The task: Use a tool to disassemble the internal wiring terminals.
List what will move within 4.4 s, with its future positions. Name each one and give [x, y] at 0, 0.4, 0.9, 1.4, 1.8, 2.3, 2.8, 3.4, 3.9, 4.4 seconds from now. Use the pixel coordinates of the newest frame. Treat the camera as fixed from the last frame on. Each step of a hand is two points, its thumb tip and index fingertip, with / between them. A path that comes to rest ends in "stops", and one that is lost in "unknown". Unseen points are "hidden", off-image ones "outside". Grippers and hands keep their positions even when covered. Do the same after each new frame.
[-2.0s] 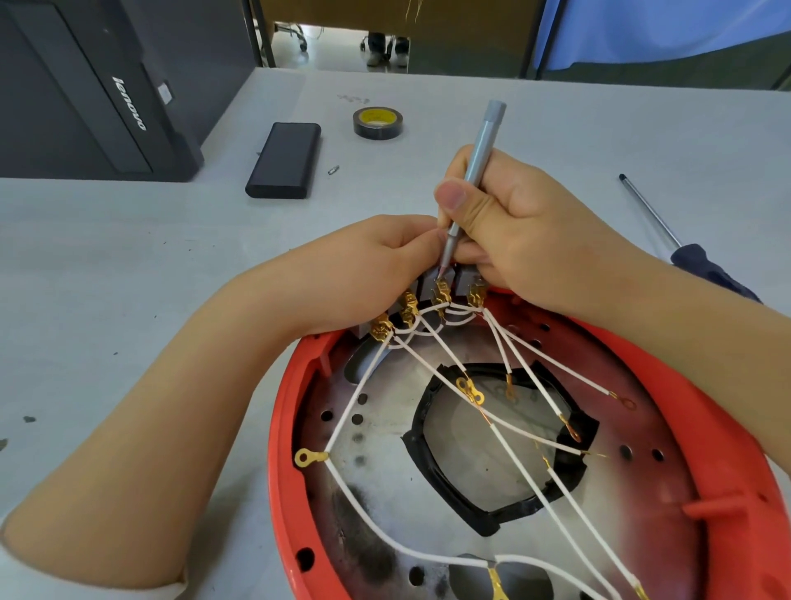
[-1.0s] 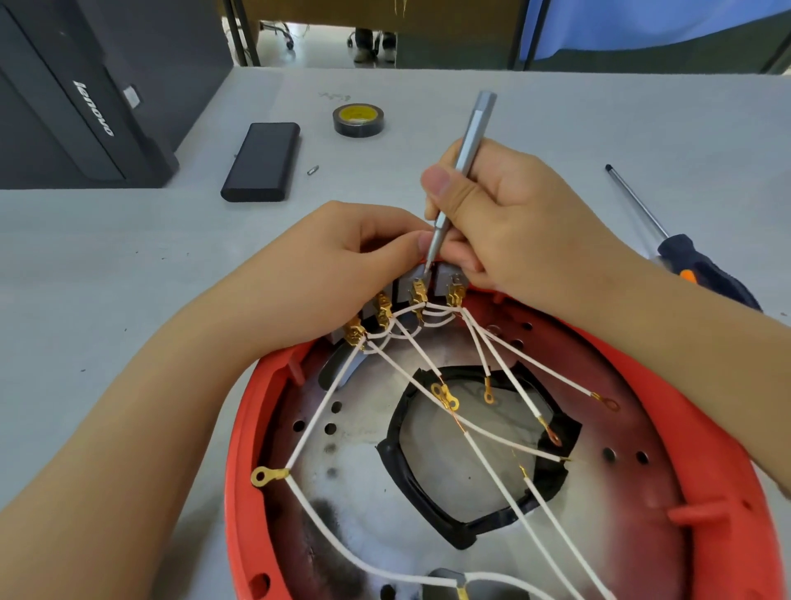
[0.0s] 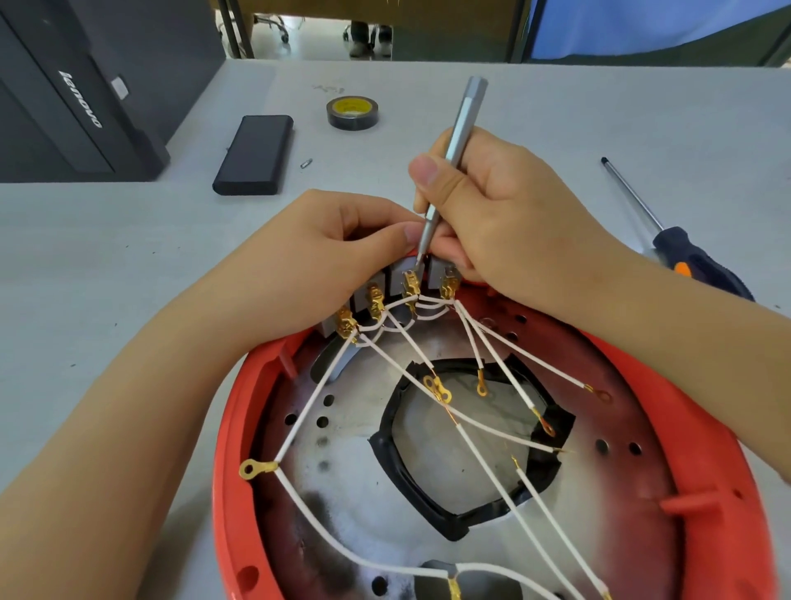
silver precision screwdriver: [449, 169] [435, 175] [482, 99] [496, 171] [487, 171] [484, 171] [480, 168] [485, 168] [491, 168] [483, 173]
round red appliance base with wiring: [484, 476] [489, 473] [497, 463] [497, 456] [474, 450] [496, 458] [497, 464] [500, 461] [501, 453] [501, 454]
left hand: [432, 220]/[457, 244] [435, 221]/[460, 248] [435, 215]/[454, 239] [451, 207]/[459, 241] [461, 209]/[451, 249] [465, 194]/[436, 238] [461, 197]/[444, 244] stops
right hand: [405, 156]/[417, 199] [390, 161]/[411, 203] [434, 91]/[447, 131] [437, 146]/[477, 194] [434, 142]/[467, 195] [428, 146]/[465, 194] [418, 148]/[456, 196] [427, 153]/[462, 199] [435, 149]/[471, 199] [431, 158]/[467, 202]

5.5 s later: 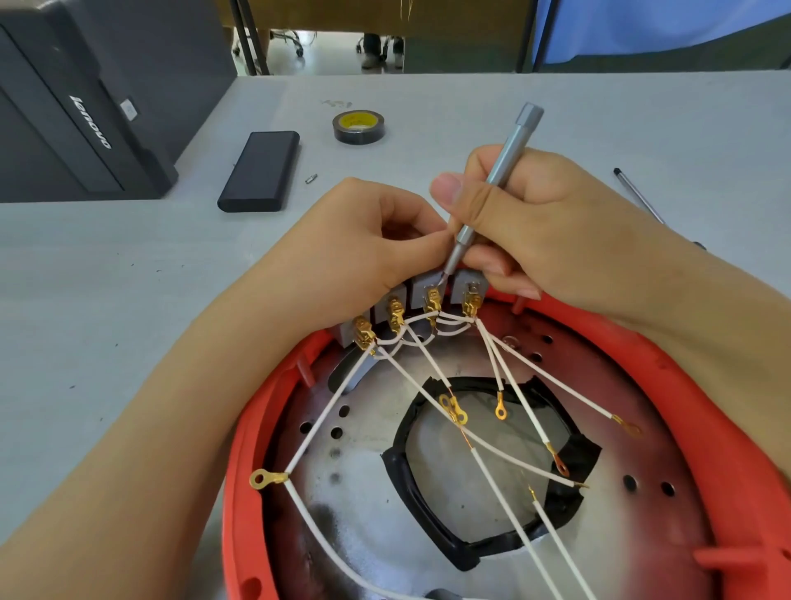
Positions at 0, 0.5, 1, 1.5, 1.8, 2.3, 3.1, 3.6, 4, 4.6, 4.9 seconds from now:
left hand: [470, 235]/[464, 257] [469, 227]/[465, 257] [456, 221]/[459, 271] [452, 226]/[461, 262] [454, 219]/[460, 263] stops
right hand: [430, 177]/[477, 216] [432, 173]/[474, 217] [432, 176]/[468, 224] [418, 166]/[456, 216] [434, 160]/[465, 215] [430, 163]/[464, 217] [429, 161]/[462, 217] [425, 150]/[450, 217] [420, 157]/[442, 218] [436, 152]/[460, 219] [423, 167]/[451, 221]

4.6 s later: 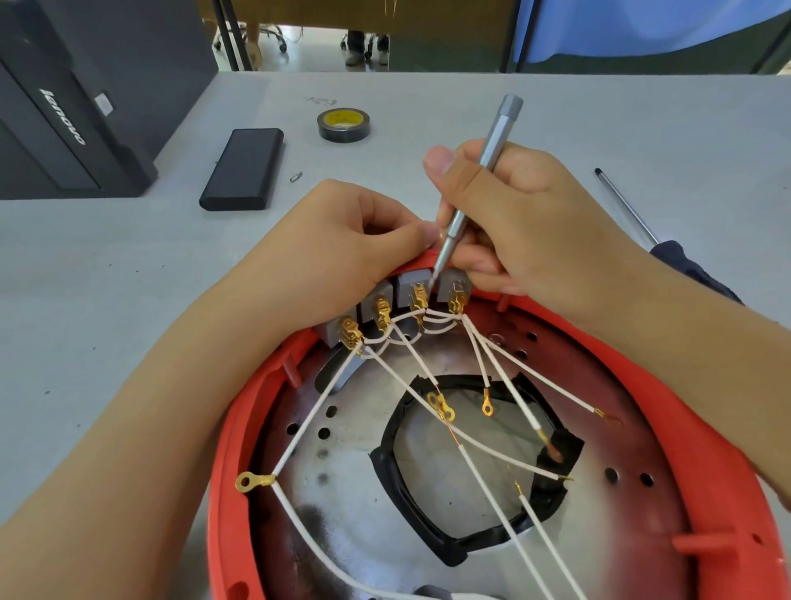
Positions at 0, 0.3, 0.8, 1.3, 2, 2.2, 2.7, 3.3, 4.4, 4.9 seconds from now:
silver precision screwdriver: [472, 192] [460, 193] [476, 184] [449, 206] [477, 190] [474, 194] [461, 226] [527, 209] [487, 196] [476, 189]
round red appliance base with wiring: [489, 486] [488, 486] [491, 485] [493, 484] [492, 486] [493, 485] [499, 482] [495, 473] [516, 478] [523, 476]
left hand: [444, 213]/[447, 258] [439, 215]/[446, 261] [440, 215]/[447, 257] [429, 223]/[440, 265] [436, 217]/[447, 254] [438, 216]/[447, 255] [427, 219]/[428, 264] [403, 230]/[397, 272] [451, 225]/[478, 260] [440, 229]/[467, 266]
right hand: [421, 151]/[445, 218] [408, 165]/[436, 220] [428, 150]/[448, 212] [397, 178]/[432, 238] [425, 153]/[441, 214] [421, 163]/[450, 219] [400, 208]/[445, 257] [486, 168]/[497, 231] [414, 195]/[461, 222] [402, 200]/[455, 218]

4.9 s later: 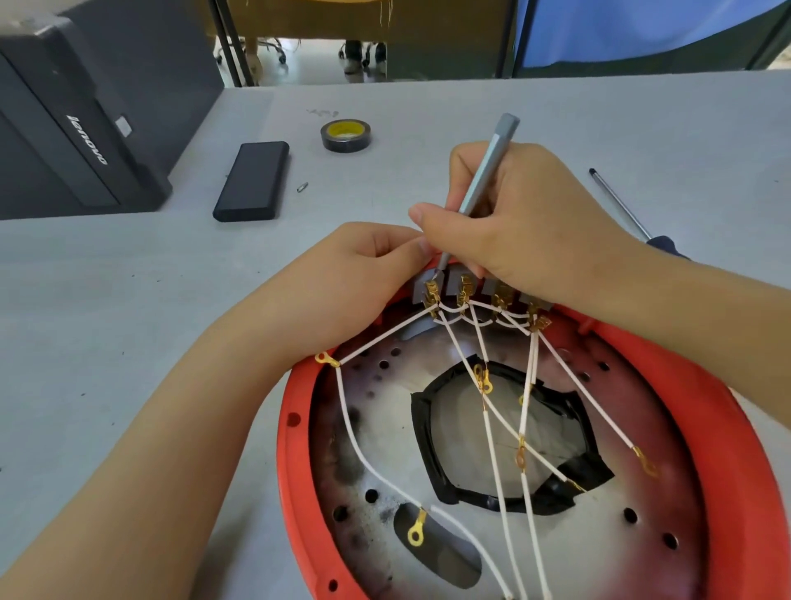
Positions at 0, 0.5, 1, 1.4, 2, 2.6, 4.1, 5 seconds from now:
silver precision screwdriver: [473, 195] [476, 198] [460, 196] [473, 195] [467, 184] [452, 192] [454, 190] [448, 196]
right hand: [406, 208]/[455, 222] [418, 200]/[462, 217] [422, 205]/[459, 217] [425, 188]/[466, 214] [414, 161]/[452, 206] [411, 154]/[444, 209] [405, 159]/[445, 211] [400, 164]/[441, 219]

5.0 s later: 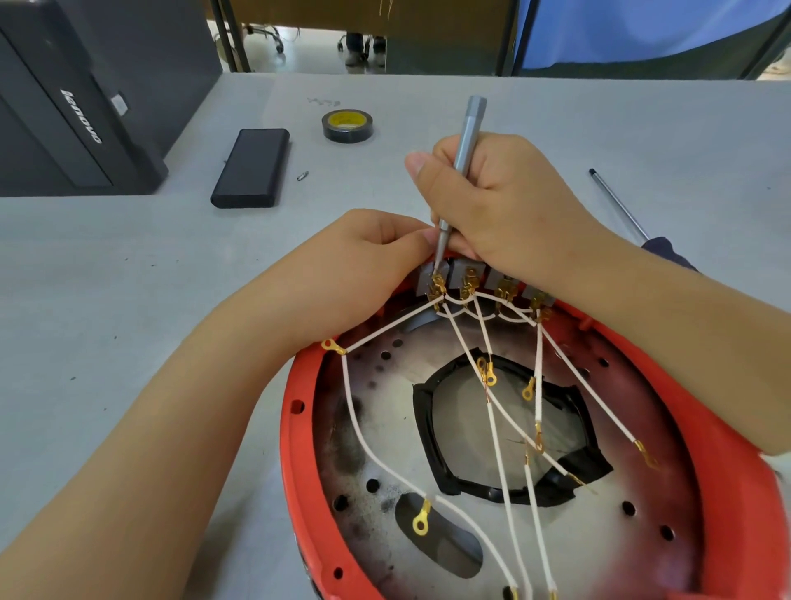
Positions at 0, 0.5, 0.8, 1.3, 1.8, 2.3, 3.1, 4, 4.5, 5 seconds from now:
silver precision screwdriver: [456, 187] [459, 185] [459, 184] [475, 170] [452, 183] [460, 183] [457, 185] [441, 187] [452, 185] [467, 175]
right hand: [409, 152]/[449, 209] [413, 150]/[451, 206] [410, 152]/[448, 206] [430, 136]/[461, 194] [411, 162]/[449, 202] [421, 153]/[447, 208] [414, 155]/[451, 207] [401, 164]/[446, 208] [407, 152]/[438, 208] [418, 145]/[455, 204]

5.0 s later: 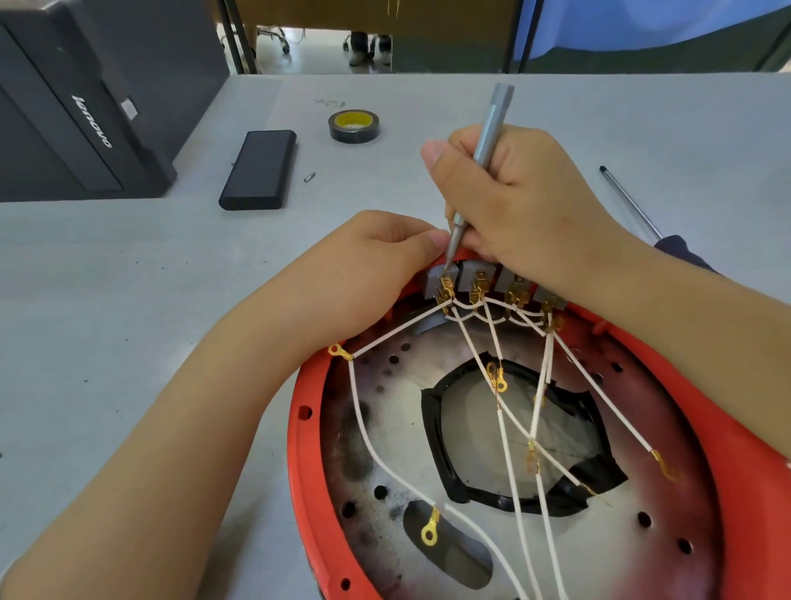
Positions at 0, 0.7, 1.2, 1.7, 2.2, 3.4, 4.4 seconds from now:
silver precision screwdriver: [476, 176] [481, 172] [474, 178] [455, 184] [469, 184] [475, 180] [463, 191]
right hand: [425, 146]/[464, 205] [432, 143]/[464, 202] [429, 153]/[459, 205] [421, 174]/[458, 207] [432, 165]/[459, 208] [432, 154]/[467, 208] [407, 159]/[449, 216]

